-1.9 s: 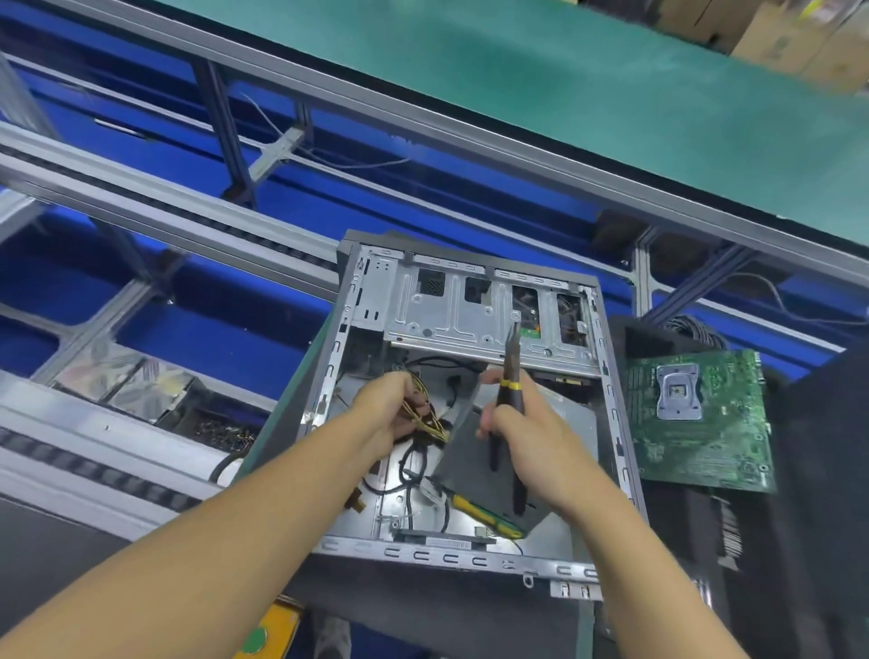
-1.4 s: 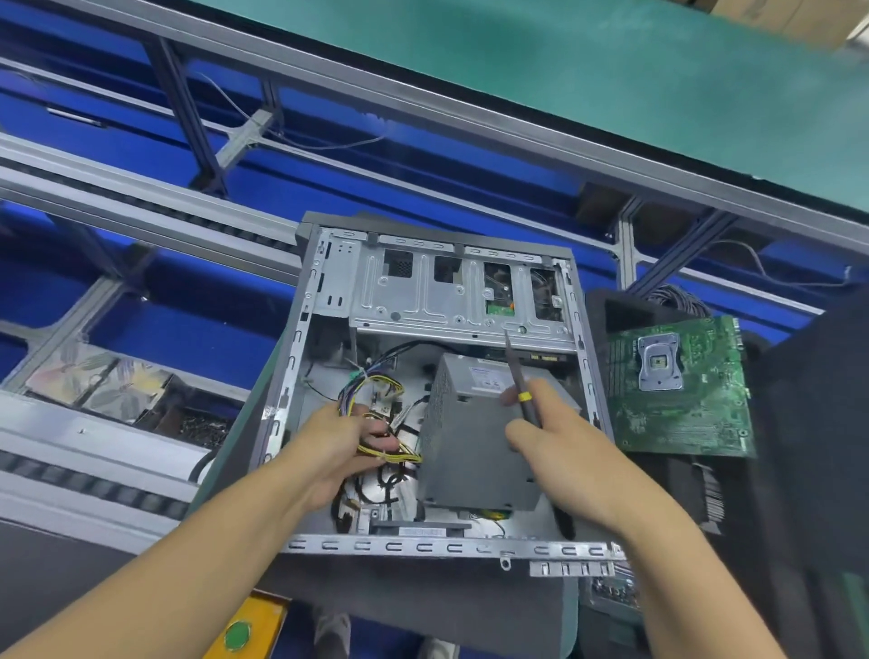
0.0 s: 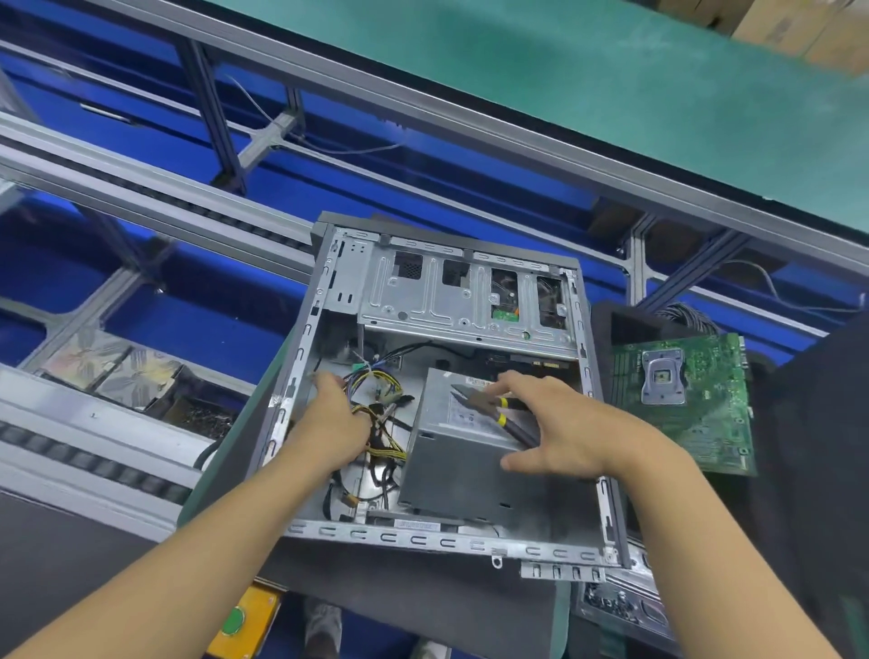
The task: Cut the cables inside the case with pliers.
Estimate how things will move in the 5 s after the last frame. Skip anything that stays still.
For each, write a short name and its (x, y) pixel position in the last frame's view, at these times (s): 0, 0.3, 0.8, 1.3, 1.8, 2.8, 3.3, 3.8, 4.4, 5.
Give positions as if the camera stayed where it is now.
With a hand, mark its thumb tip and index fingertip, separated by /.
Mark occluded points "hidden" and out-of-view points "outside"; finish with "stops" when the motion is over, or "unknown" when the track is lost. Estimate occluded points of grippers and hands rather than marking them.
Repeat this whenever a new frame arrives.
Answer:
black and yellow cutting pliers: (500, 412) (508, 435) (548, 425) (401, 409) (390, 398) (387, 399) (390, 399) (423, 410) (420, 402) (479, 422)
gray power supply unit: (475, 448) (480, 449) (502, 443) (521, 420) stops
bundle of black cables: (364, 435) (362, 432) (368, 426) (378, 394) (374, 386) (373, 385) (375, 385) (385, 430) (374, 438) (354, 444)
left hand: (359, 416)/(344, 386) (379, 395)/(341, 372) (383, 373)/(384, 366) (383, 368)/(397, 376) (371, 380)/(373, 361) (363, 383)/(371, 361) (364, 389)/(371, 364) (390, 358)/(400, 379) (365, 390)/(376, 384) (343, 395)/(322, 381)
right hand: (499, 465)/(482, 390) (505, 487)/(481, 391) (553, 465)/(534, 407) (377, 399)/(367, 417) (381, 393)/(370, 413) (376, 395)/(367, 407) (378, 418)/(374, 410) (394, 415)/(396, 423) (393, 414)/(393, 408) (453, 439)/(437, 416)

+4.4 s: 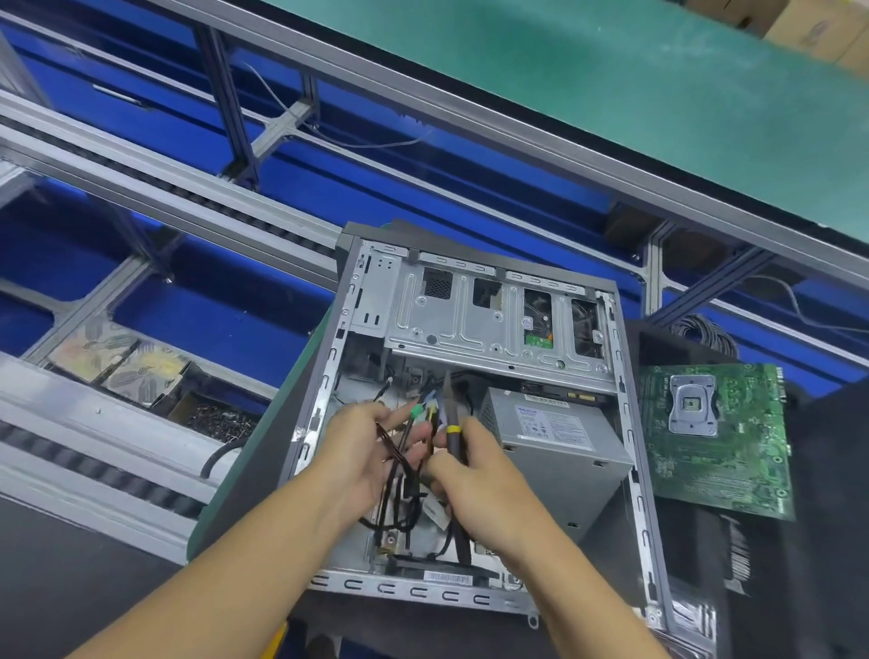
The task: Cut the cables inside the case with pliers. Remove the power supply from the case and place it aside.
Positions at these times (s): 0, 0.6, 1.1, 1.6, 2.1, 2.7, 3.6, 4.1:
black and yellow cutting pliers: (455, 442) (523, 474) (426, 444) outside (82, 648) hidden hidden hidden
gray power supply unit: (550, 455) (550, 455) (550, 455) (550, 455) (550, 455) (550, 455) (550, 465) outside
bundle of black cables: (398, 469) (377, 472) (397, 522) stops
left hand: (389, 416)/(401, 410) (366, 422)/(343, 402) (442, 449)/(451, 432) outside/(16, 612) (49, 653)/(61, 637) (412, 435)/(421, 409) (542, 510)/(527, 373) (592, 362)/(608, 235)
right hand: (427, 457)/(424, 445) (495, 492)/(476, 463) (437, 495)/(407, 431) (185, 655)/outside outside (506, 451)/(504, 420) (568, 522)/(569, 376) unknown

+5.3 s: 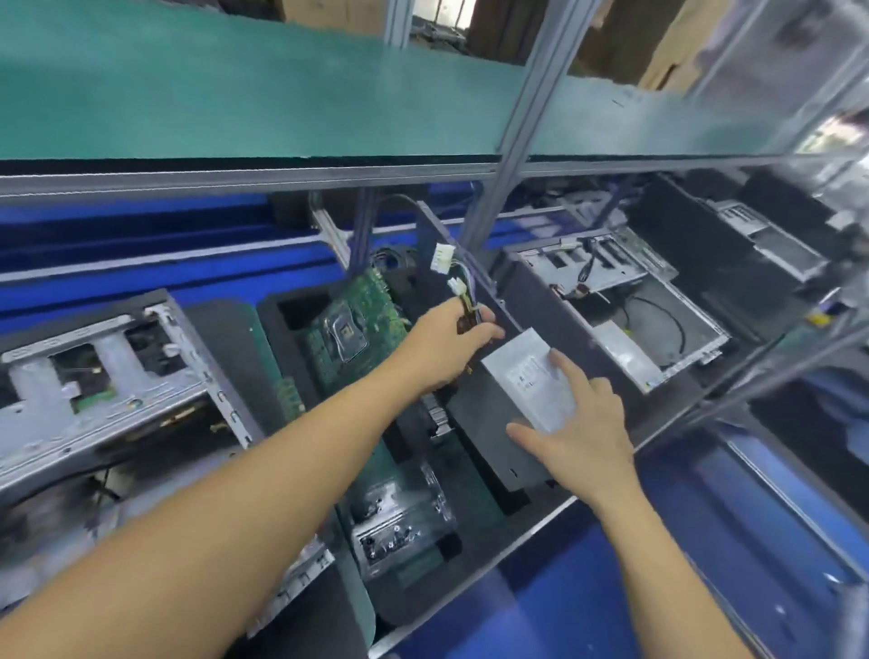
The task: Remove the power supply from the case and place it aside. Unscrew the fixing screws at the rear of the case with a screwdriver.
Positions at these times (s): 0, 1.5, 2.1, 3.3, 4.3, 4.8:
gray power supply unit: (513, 405) (498, 473) (490, 455) stops
green and yellow screwdriver: (148, 627) (148, 627) (148, 627) outside outside outside
left hand: (491, 324)/(492, 323) (410, 369)/(413, 366) outside outside/(137, 633) outside/(148, 630) outside/(142, 626)
right hand: (511, 427)/(548, 349) (433, 453)/(439, 427) (180, 570)/(179, 555) outside outside outside

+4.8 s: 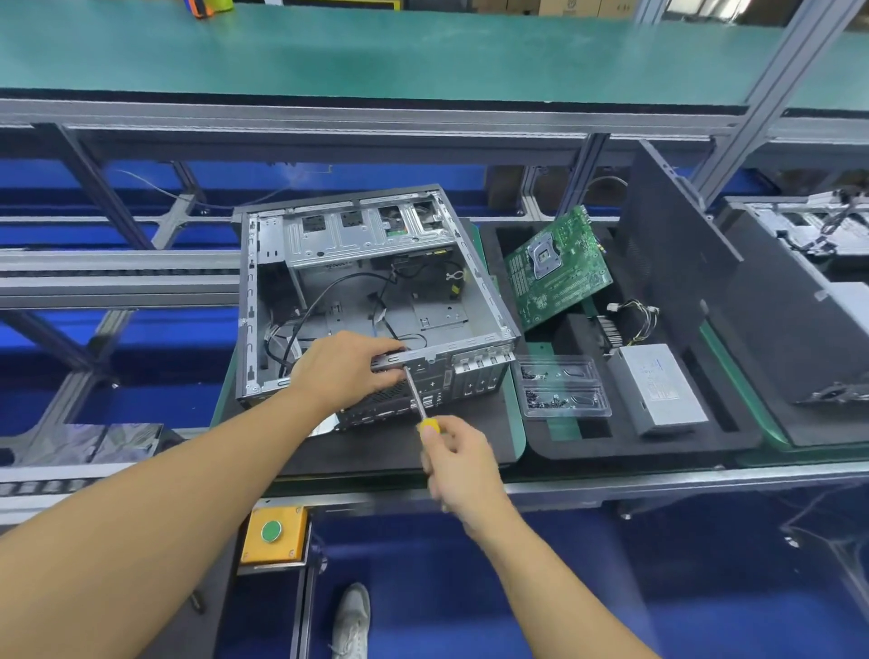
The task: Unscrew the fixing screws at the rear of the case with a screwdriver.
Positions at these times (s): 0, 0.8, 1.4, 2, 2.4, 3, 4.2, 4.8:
green and yellow screwdriver: (430, 431) (435, 433) (431, 435) (431, 441) (438, 436) (429, 448) stops
right hand: (429, 427)/(422, 438) (422, 446)/(442, 446) (426, 456)/(444, 460) (420, 456)/(439, 459) (436, 450)/(457, 454) (412, 448)/(427, 457) (428, 450)/(407, 450) (431, 448)/(412, 444)

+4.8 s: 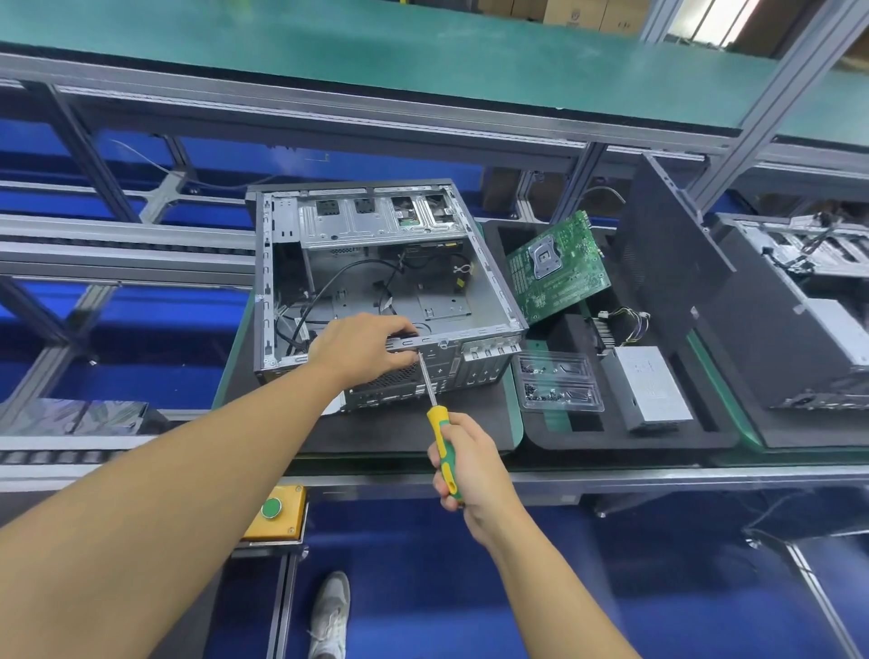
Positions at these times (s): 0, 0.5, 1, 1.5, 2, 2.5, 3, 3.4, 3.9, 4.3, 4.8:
green and yellow screwdriver: (441, 428) (447, 429) (444, 429) (445, 421) (445, 427) (443, 428) (447, 425) (448, 424) (598, 416) (656, 431) (608, 404)
left hand: (419, 351)/(414, 329) (420, 351)/(414, 328) (418, 351)/(413, 330) (419, 350)/(413, 332) (421, 350)/(414, 329) (422, 351)/(414, 329) (406, 366)/(407, 378) (426, 349)/(424, 355) (537, 410)/(540, 421) (555, 375)/(560, 380) (567, 304)/(587, 301)
right hand: (443, 429)/(426, 423) (443, 430)/(421, 430) (445, 431)/(434, 432) (444, 425)/(439, 429) (433, 434)/(436, 436) (428, 438)/(437, 435) (428, 437)/(449, 429) (435, 440)/(454, 429) (582, 429)/(595, 425) (643, 434)/(650, 442) (607, 407)/(601, 401)

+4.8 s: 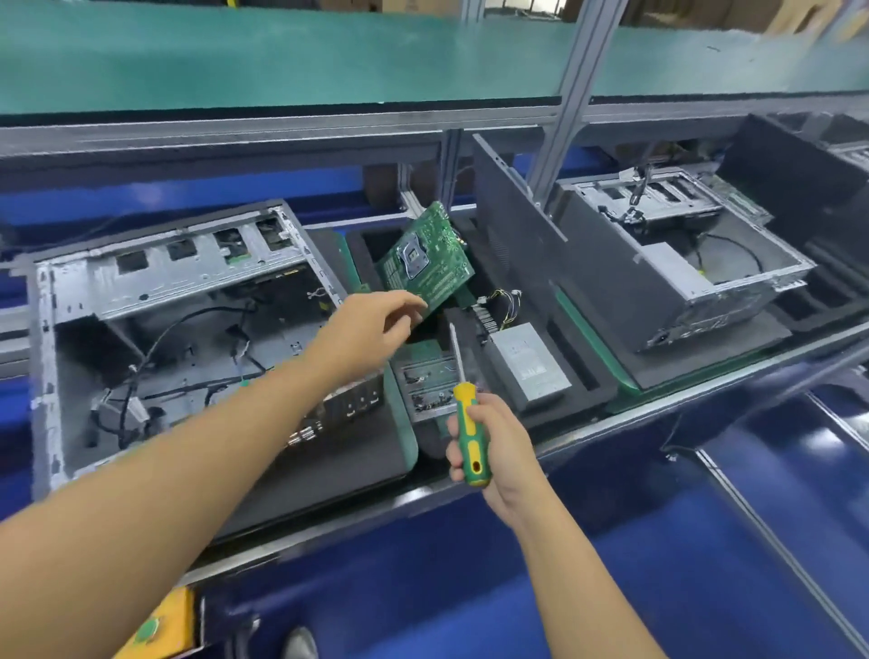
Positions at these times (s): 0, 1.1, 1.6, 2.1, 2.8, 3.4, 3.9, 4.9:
green and yellow screwdriver: (467, 410) (237, 541) (239, 538) (238, 542) (238, 551) (243, 547) stops
left hand: (403, 318)/(425, 308) (176, 466)/(187, 429) (177, 464)/(183, 431) (181, 464)/(178, 438) stops
right hand: (466, 414)/(460, 408) (238, 526)/(228, 508) (243, 528)/(229, 513) (230, 550)/(239, 553) (231, 545)/(221, 569) (241, 539)/(213, 576) (230, 547)/(230, 567) (249, 545)/(230, 573)

